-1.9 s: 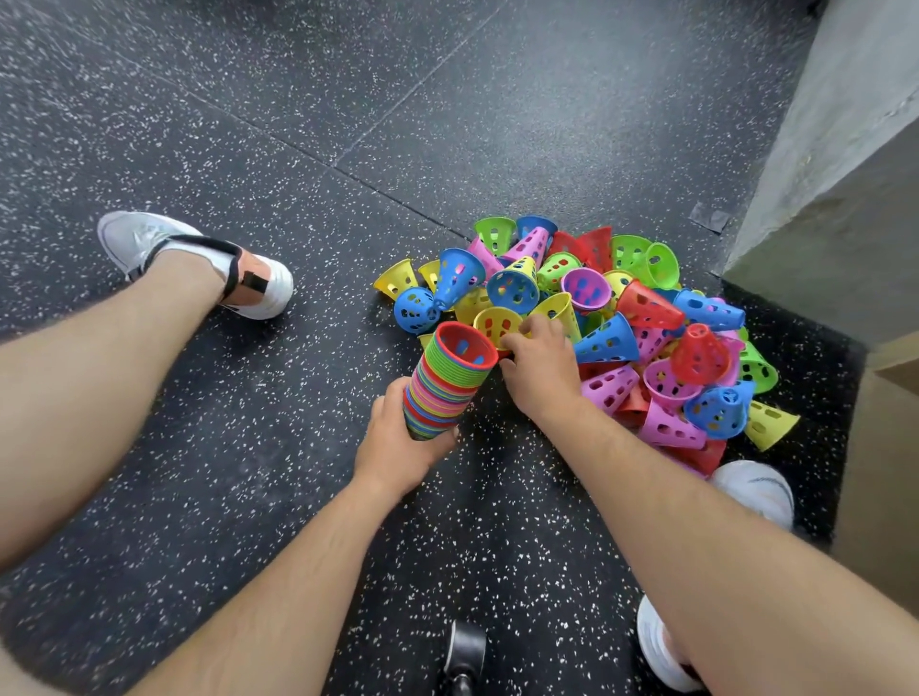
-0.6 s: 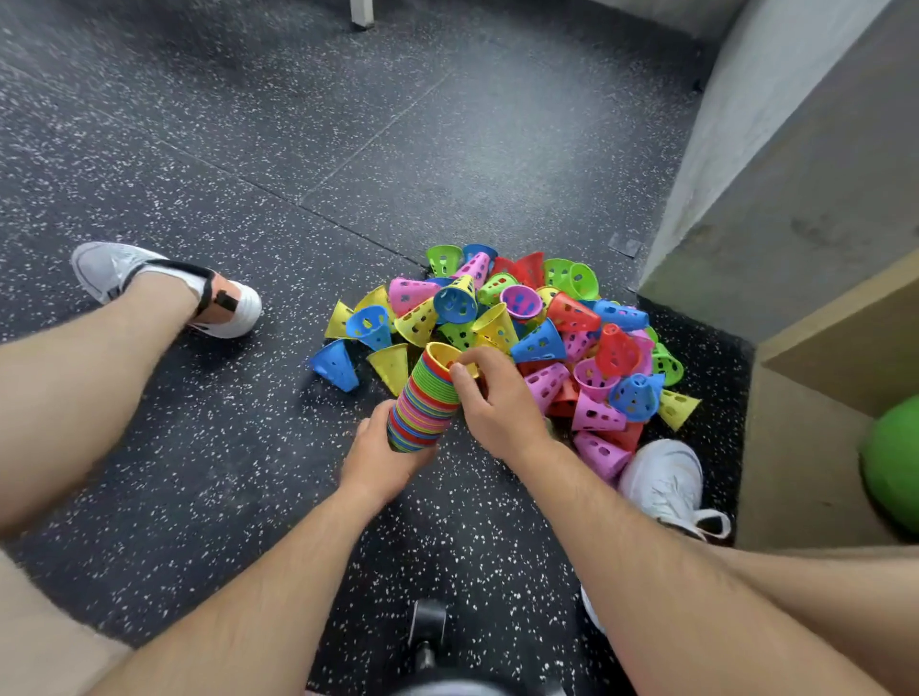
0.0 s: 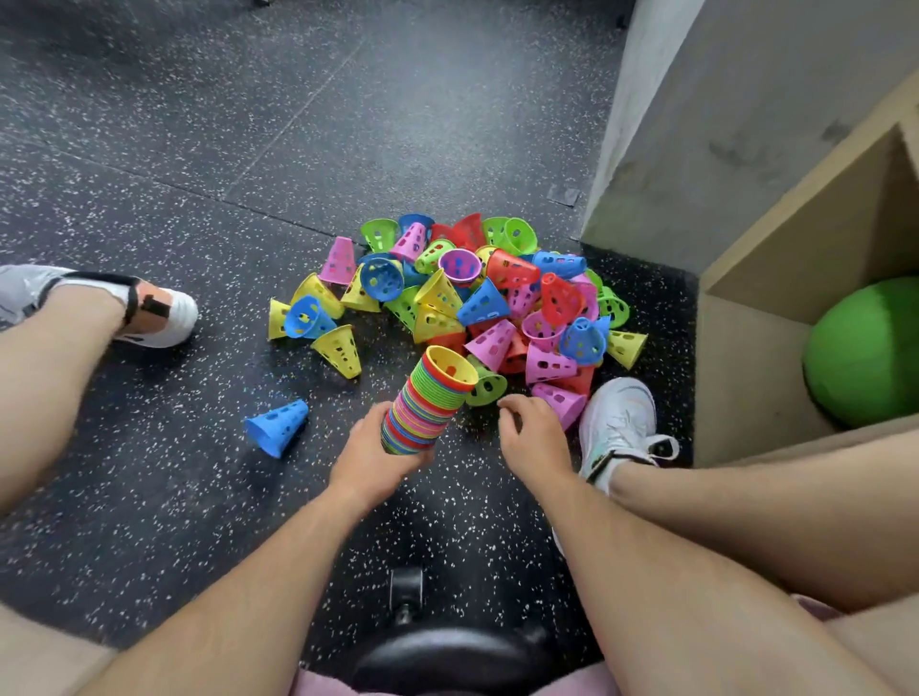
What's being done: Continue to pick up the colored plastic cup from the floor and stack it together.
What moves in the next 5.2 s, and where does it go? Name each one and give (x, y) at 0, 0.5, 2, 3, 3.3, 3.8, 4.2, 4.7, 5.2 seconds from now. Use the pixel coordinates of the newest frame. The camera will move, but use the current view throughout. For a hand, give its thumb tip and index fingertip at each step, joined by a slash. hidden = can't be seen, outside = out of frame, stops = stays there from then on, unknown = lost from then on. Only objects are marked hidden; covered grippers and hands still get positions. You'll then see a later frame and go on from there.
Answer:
tall stack of multicolored cups: (427, 402) (419, 409) (392, 395) (410, 384) (405, 382) (399, 380) (440, 395) (455, 407) (415, 393)
green perforated cup: (485, 385) (477, 383) (411, 356) (431, 350) (426, 347) hidden hidden hidden hidden
pink perforated cup: (491, 344) (491, 344) (491, 344) (473, 366) (470, 318) (416, 333) (469, 363) (489, 377) (442, 356)
pink perforated cup: (561, 403) (561, 403) (561, 403) (561, 403) (561, 403) (561, 403) (557, 402) (551, 401) (485, 370)
left hand: (434, 456)/(408, 417) (421, 463)/(399, 425) (402, 449)/(377, 413) (420, 436)/(391, 396) (413, 435)/(385, 396) (407, 435)/(379, 396) (435, 448)/(417, 407) (446, 462)/(431, 419) (418, 449)/(393, 410)
right hand: (504, 411)/(500, 403) (484, 386)/(480, 373) (426, 361)/(415, 357) (491, 356)/(490, 354) (497, 312)/(490, 303) (433, 347)/(426, 344) (533, 359)/(530, 356) (570, 413)/(566, 404) (507, 367)/(500, 365)

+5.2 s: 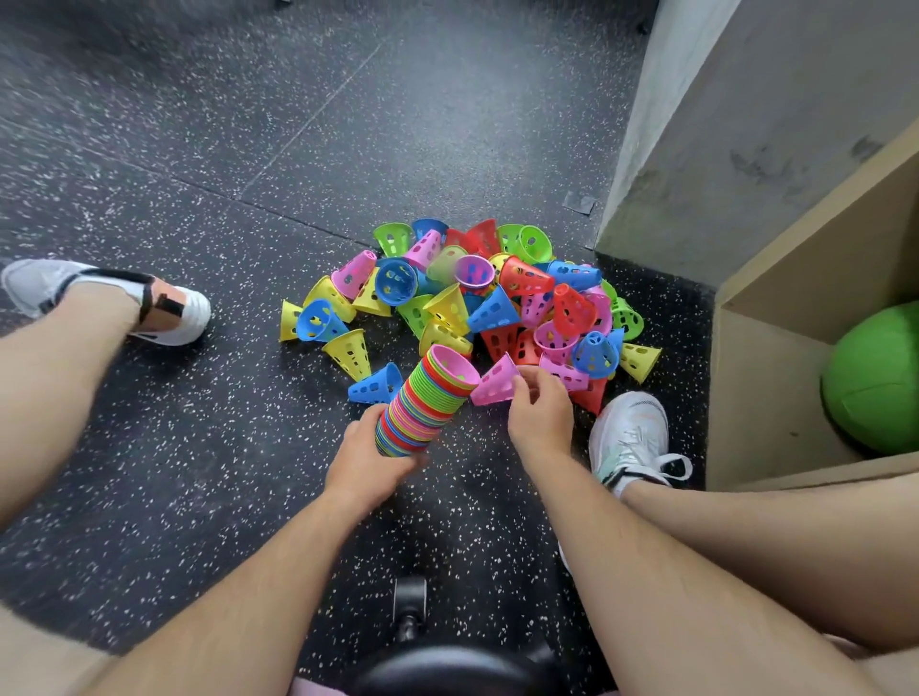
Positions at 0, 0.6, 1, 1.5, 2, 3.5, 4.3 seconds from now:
tall stack of multicolored cups: (425, 402) (377, 386) (340, 371) (331, 367) (355, 373) (395, 371) (393, 372)
pink perforated cup: (497, 382) (392, 334) (330, 325) (330, 323) (363, 332) hidden hidden
blue perforated cup: (376, 385) (376, 385) (376, 385) (370, 380) (383, 289) (412, 333) (409, 333)
red perforated cup: (445, 371) (445, 371) (445, 371) (445, 371) (445, 371) (443, 379) (452, 309)
left hand: (427, 460)/(403, 418) (389, 441)/(356, 405) (361, 422)/(321, 397) (350, 418)/(307, 394) (365, 425)/(323, 394) (398, 423)/(363, 386) (398, 427)/(363, 391)
right hand: (519, 380)/(512, 376) (419, 330)/(414, 339) (359, 320)/(358, 323) (379, 380)/(386, 382) (416, 288)/(414, 293) (441, 364)/(448, 344) (469, 290)/(481, 307)

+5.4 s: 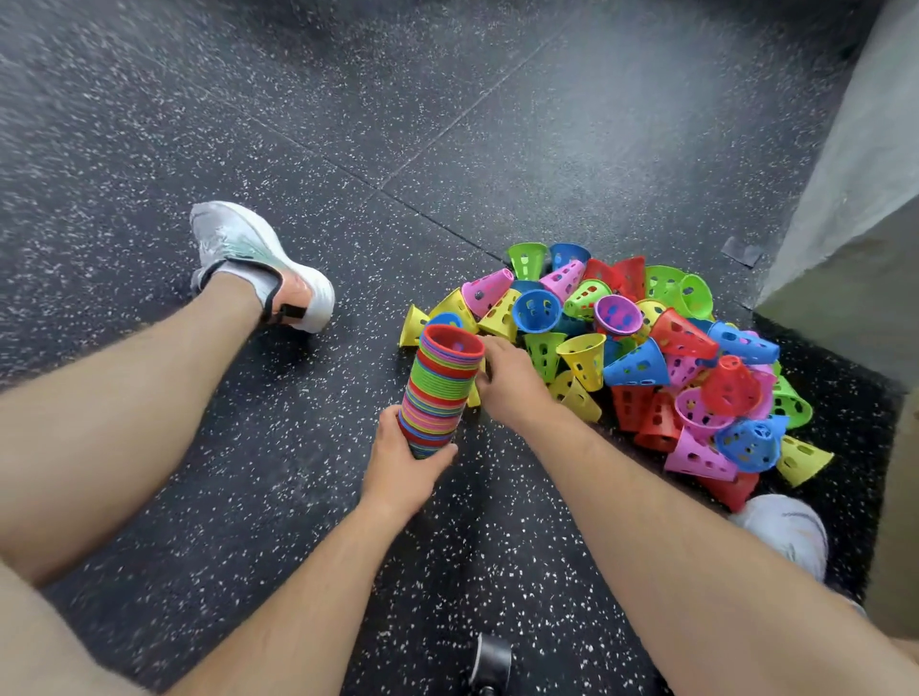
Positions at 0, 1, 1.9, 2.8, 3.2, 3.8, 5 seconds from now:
tall stack of multicolored cups: (439, 392) (452, 398) (440, 394) (439, 398) (449, 411) (435, 386) (409, 338)
red perforated cup: (452, 343) (470, 352) hidden hidden hidden hidden hidden
yellow perforated cup: (474, 387) (524, 315) (455, 343) (455, 346) (469, 362) hidden hidden
blue perforated cup: (445, 320) (445, 320) (445, 320) (495, 375) (548, 326) (454, 331) (417, 294)
yellow perforated cup: (412, 327) (412, 327) (412, 327) (412, 327) (412, 327) (412, 327) (454, 218)
left hand: (451, 451)/(411, 418) (459, 459)/(417, 421) (450, 454)/(409, 416) (450, 460)/(411, 420) (455, 474)/(416, 435) (452, 446)/(410, 412) (431, 391)/(390, 363)
right hand: (475, 372)/(471, 337) (550, 310)/(557, 318) (495, 403)/(479, 402) (483, 389)/(508, 363) (536, 331)/(573, 314) (446, 339)/(454, 314) (481, 216)/(471, 218)

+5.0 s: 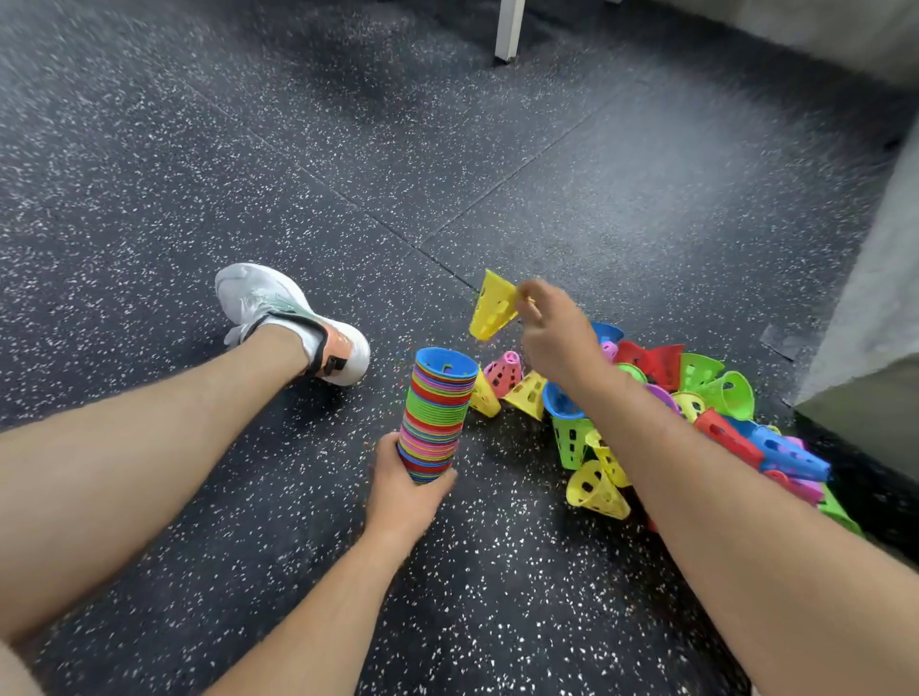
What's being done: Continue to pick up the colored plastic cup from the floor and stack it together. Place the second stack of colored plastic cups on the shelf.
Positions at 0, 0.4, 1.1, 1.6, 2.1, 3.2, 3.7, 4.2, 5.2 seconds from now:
tall stack of multicolored cups: (435, 416) (435, 421) (421, 419) (422, 419) (471, 434) hidden hidden hidden hidden
yellow perforated cup: (494, 304) (449, 359) (426, 365) (429, 365) (477, 378) hidden hidden hidden hidden
yellow perforated cup: (484, 395) (484, 395) (463, 464) (516, 375) (521, 377) hidden hidden hidden hidden
left hand: (453, 475)/(414, 441) (460, 478)/(418, 442) (448, 477)/(408, 443) (448, 478)/(407, 441) (488, 497)/(447, 449) outside unknown
right hand: (522, 305)/(511, 307) (476, 363)/(467, 363) (487, 480)/(453, 455) (502, 383)/(522, 393) (512, 378)/(530, 331) unknown

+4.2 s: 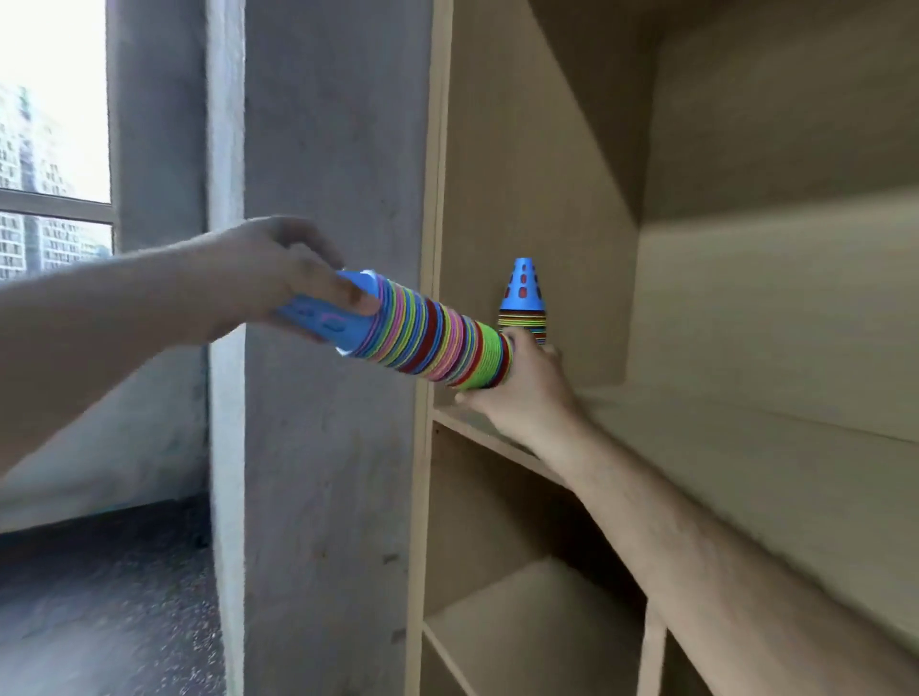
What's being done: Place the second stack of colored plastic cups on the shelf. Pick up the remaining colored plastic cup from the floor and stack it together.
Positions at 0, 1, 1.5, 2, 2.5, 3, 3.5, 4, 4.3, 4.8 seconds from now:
tall stack of multicolored cups: (406, 332) (589, 349) (563, 369) hidden hidden hidden hidden hidden hidden hidden
left hand: (394, 322)/(365, 279) (585, 296)/(556, 280) (294, 608)/(291, 585) outside outside outside outside outside outside outside
right hand: (463, 396)/(493, 339) (554, 389)/(606, 384) (313, 604)/(312, 587) outside outside outside outside outside outside outside

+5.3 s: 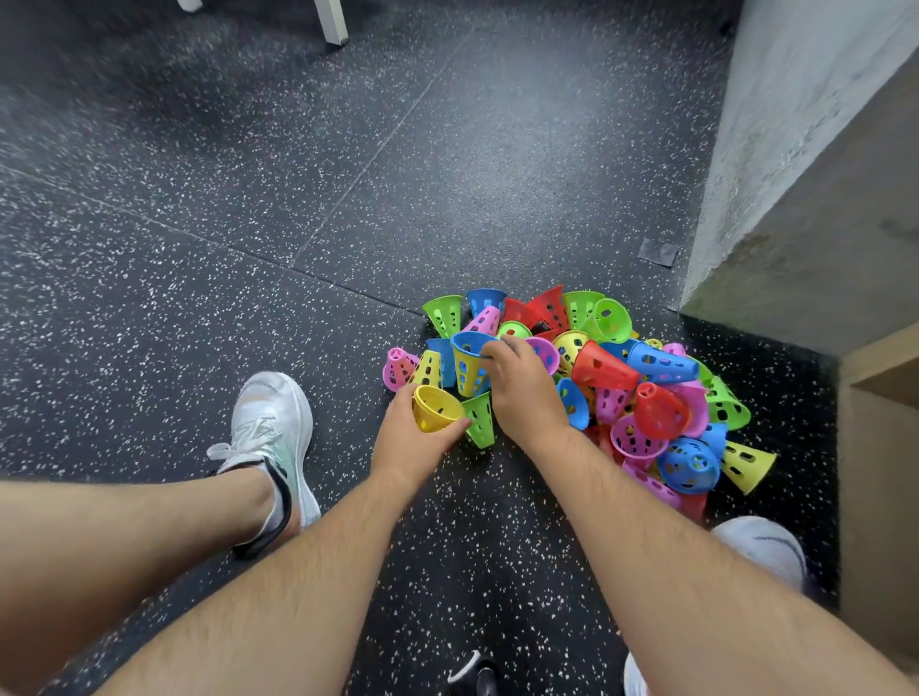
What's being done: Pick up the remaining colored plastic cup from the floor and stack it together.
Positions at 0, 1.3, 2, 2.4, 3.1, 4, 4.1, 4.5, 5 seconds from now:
yellow perforated cup: (435, 412) (373, 340) (373, 392) (371, 401) (341, 409) (364, 400) (370, 401) (372, 401) (373, 415)
nested blue and yellow cups: (472, 362) (397, 356) (403, 395) (389, 398) hidden hidden hidden hidden hidden
green perforated cup: (480, 420) (453, 409) (443, 361) (394, 379) (362, 401) (390, 393) (396, 395) hidden hidden
pink perforated cup: (401, 369) (401, 369) (401, 369) (401, 369) (394, 372) (414, 354) (427, 356) (406, 384) (404, 414)
left hand: (472, 421)/(431, 388) (409, 382)/(405, 335) (420, 416)/(402, 371) (411, 421)/(399, 375) (384, 424)/(360, 386) (408, 423)/(389, 377) (413, 426)/(394, 377) (412, 425)/(401, 376) (413, 438)/(397, 389)
right hand: (493, 367)/(484, 361) (461, 416)/(460, 399) (452, 367)/(464, 373) (392, 397)/(407, 397) (395, 370)/(388, 340) (400, 366)/(411, 315) (407, 366)/(431, 331) (388, 398)/(409, 371) (439, 420)/(440, 412)

